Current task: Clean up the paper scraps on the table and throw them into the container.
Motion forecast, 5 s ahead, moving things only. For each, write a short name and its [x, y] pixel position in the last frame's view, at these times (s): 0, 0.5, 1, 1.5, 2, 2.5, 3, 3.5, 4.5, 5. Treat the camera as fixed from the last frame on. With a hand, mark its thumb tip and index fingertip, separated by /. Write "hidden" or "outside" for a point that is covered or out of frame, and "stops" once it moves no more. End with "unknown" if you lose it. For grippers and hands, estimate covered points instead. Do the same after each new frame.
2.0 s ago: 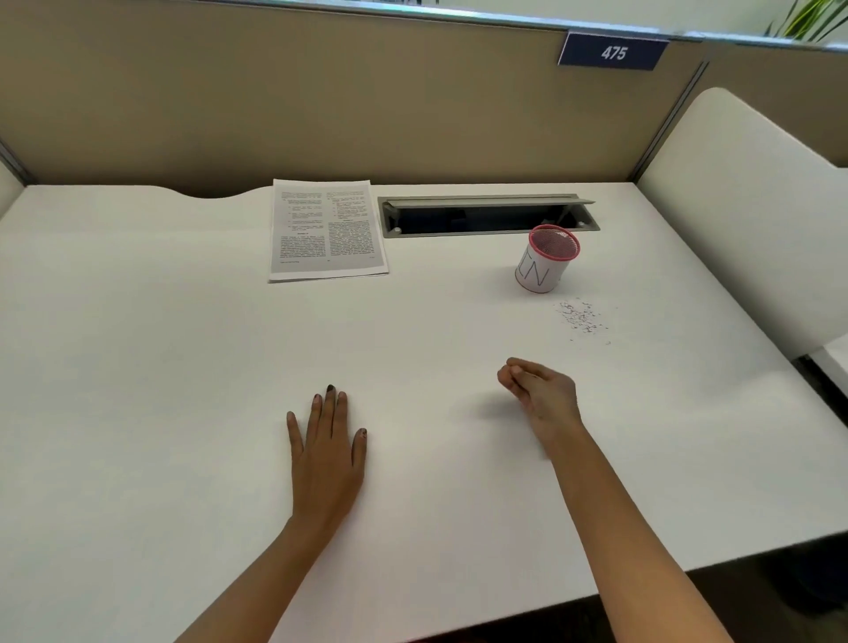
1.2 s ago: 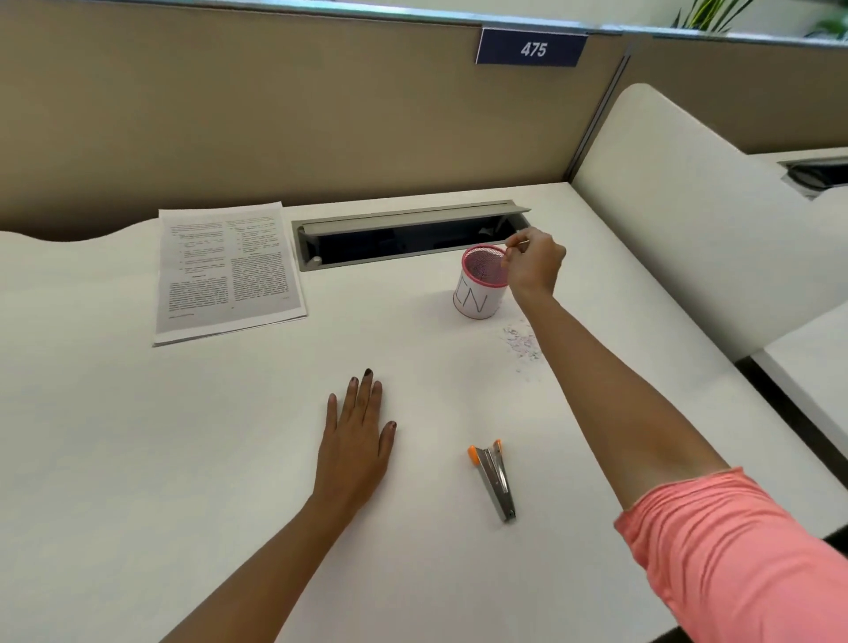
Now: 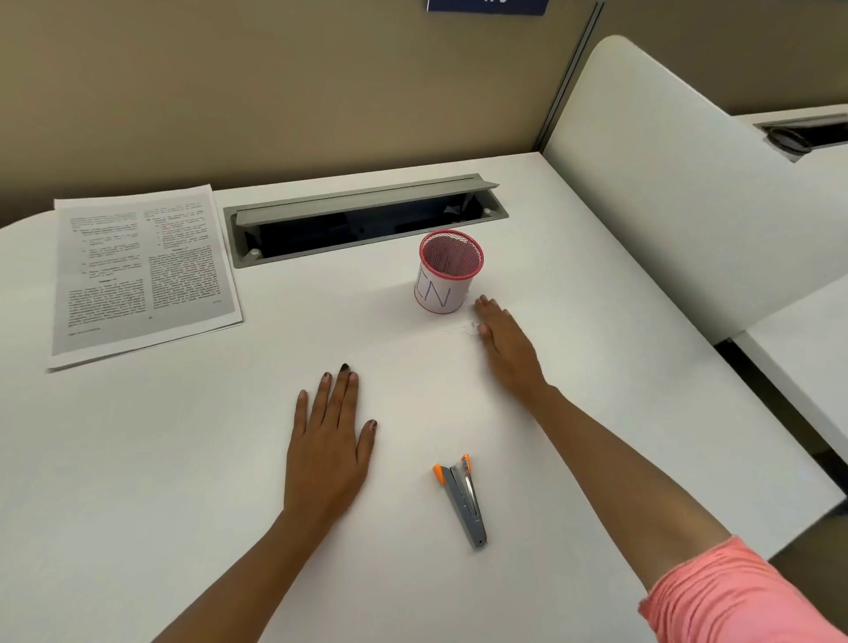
small paper scraps: [478, 329] [470, 347] [460, 366] [449, 367] [437, 367] [446, 368] [446, 368] [446, 368] [448, 366] [437, 372]
right hand: [485, 326]/[481, 301] [437, 353]/[427, 325] [509, 401]/[526, 366] [438, 375]/[443, 332] [460, 387]/[445, 382] [465, 346]/[469, 336] [475, 243]/[480, 236] [470, 227]/[460, 224] [480, 368]/[457, 347] [447, 397]/[445, 366]

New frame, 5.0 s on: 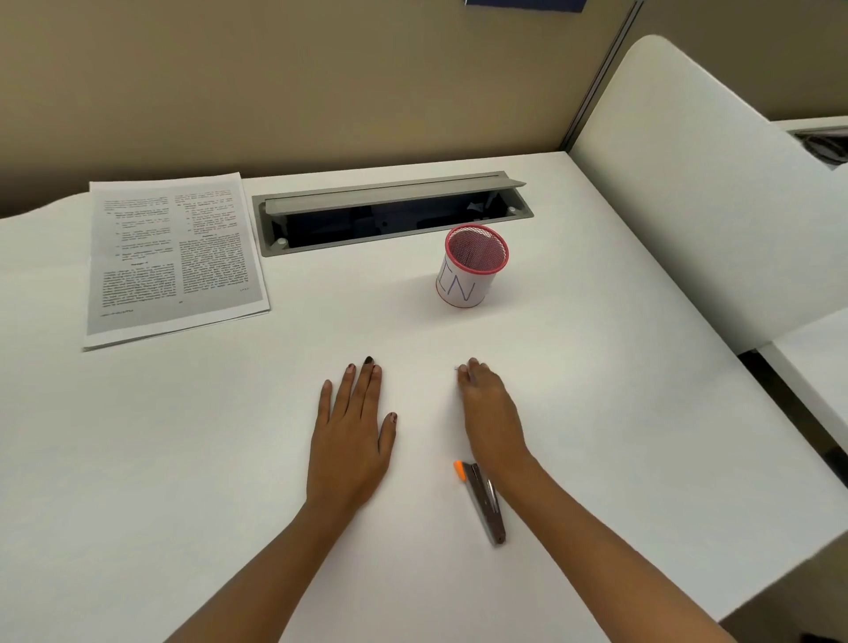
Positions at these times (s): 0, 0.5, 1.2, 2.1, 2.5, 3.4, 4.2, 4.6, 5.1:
small paper scraps: [461, 369] [472, 376] [477, 380] [477, 380] [474, 377] [474, 388] [478, 397] stops
right hand: [470, 394]/[469, 363] [493, 374]/[480, 373] [494, 239]/[499, 234] [514, 355]/[492, 339] [506, 387]/[488, 357] [514, 393]/[498, 392] [511, 251]/[507, 242] [500, 229]/[498, 210] [504, 232]/[488, 229]

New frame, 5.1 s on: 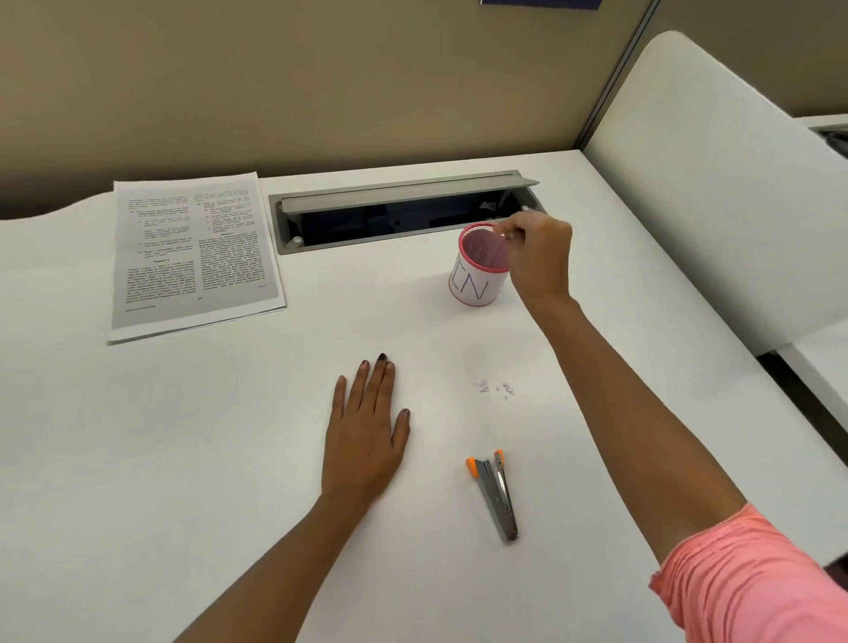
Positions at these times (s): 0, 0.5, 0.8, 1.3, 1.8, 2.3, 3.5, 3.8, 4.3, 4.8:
right hand: [518, 230]/[502, 227] [497, 380]/[472, 368] [553, 399]/[532, 378] [504, 394]/[476, 371] [495, 396]/[471, 378] [519, 436]/[496, 421] [515, 242]/[518, 236] [518, 220]/[504, 211] [509, 229]/[501, 226] [511, 209]/[498, 206]

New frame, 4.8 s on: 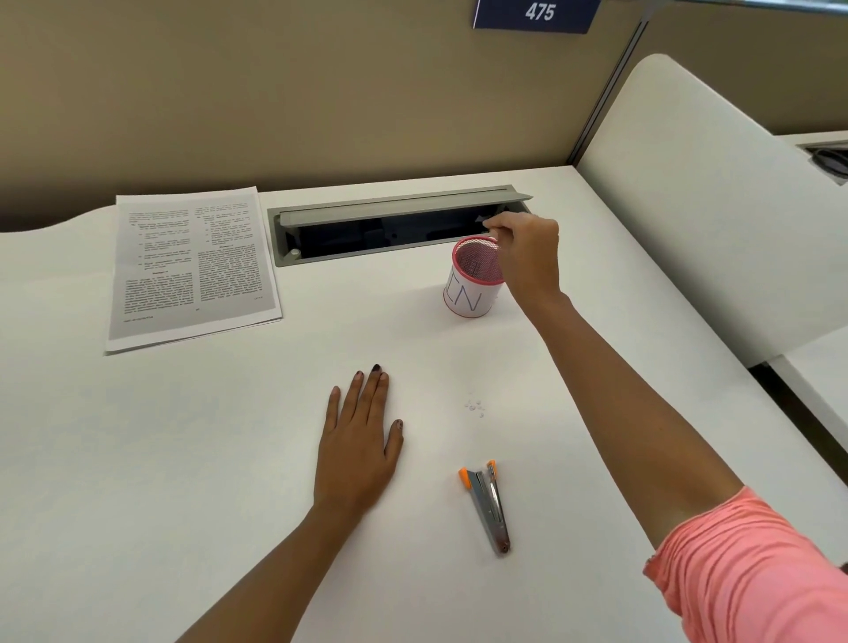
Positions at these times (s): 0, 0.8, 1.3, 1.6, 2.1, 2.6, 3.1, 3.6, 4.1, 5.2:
small paper scraps: [474, 406] hidden hidden hidden hidden hidden [495, 380] [471, 404] [464, 418] hidden
right hand: [502, 224]/[490, 220] [478, 418]/[466, 402] [496, 420]/[473, 395] [502, 422]/[469, 399] [492, 421]/[474, 419] [473, 416]/[467, 405] [496, 380]/[498, 380] [504, 403]/[477, 399] [494, 430]/[470, 421] [455, 513]/[436, 467]

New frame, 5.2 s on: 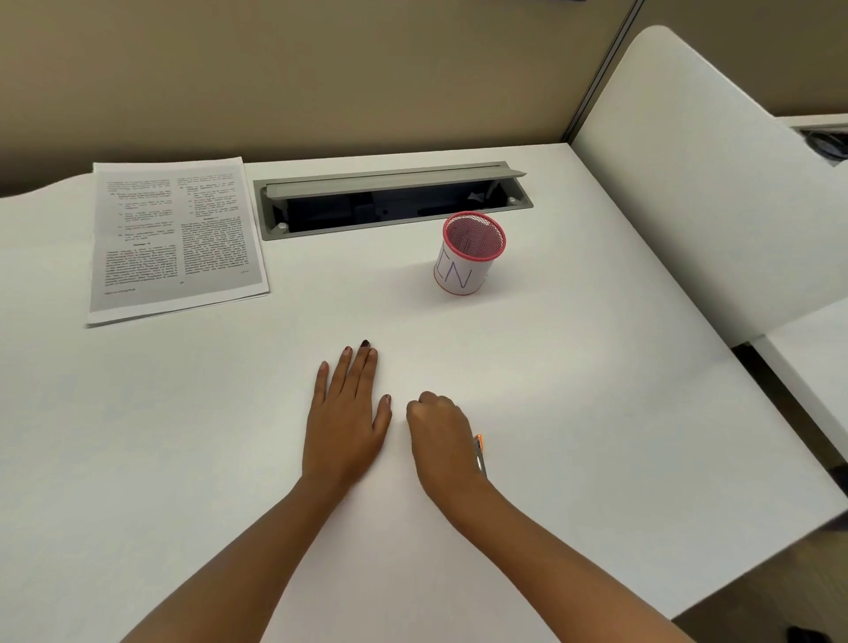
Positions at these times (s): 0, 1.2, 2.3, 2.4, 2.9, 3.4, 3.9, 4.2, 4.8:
right hand: [441, 485]/[423, 439] [485, 236]/[489, 230] [441, 411]/[425, 408] [430, 413]/[424, 412] [419, 435]/[417, 427] [430, 403]/[438, 401] [428, 405]/[427, 406] [419, 401]/[421, 407] [427, 408]/[434, 409]

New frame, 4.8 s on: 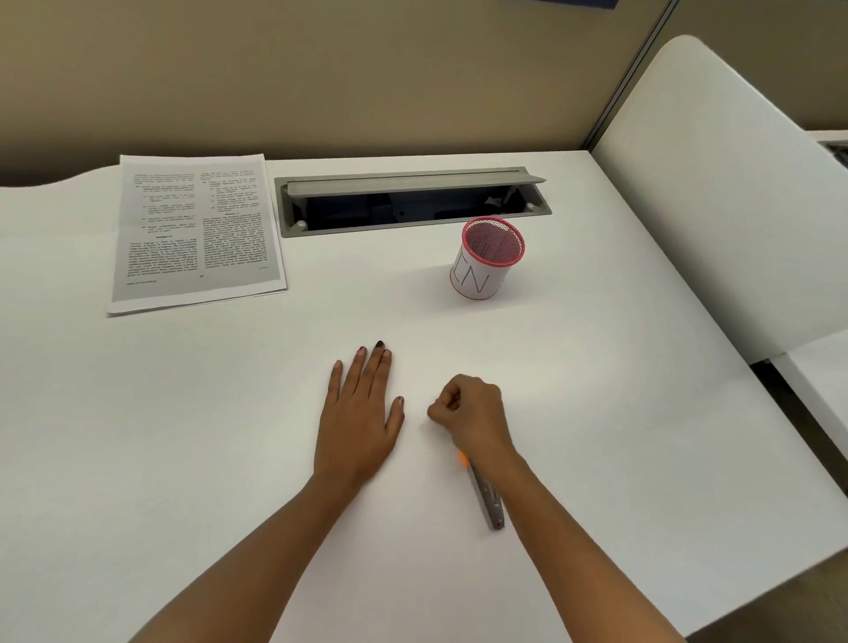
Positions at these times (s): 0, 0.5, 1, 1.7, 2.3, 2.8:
right hand: [440, 411]/[447, 414] [454, 405]/[449, 407] [438, 424]/[433, 422] [461, 404]/[473, 402] [485, 349]/[479, 344] [531, 223]/[512, 218]

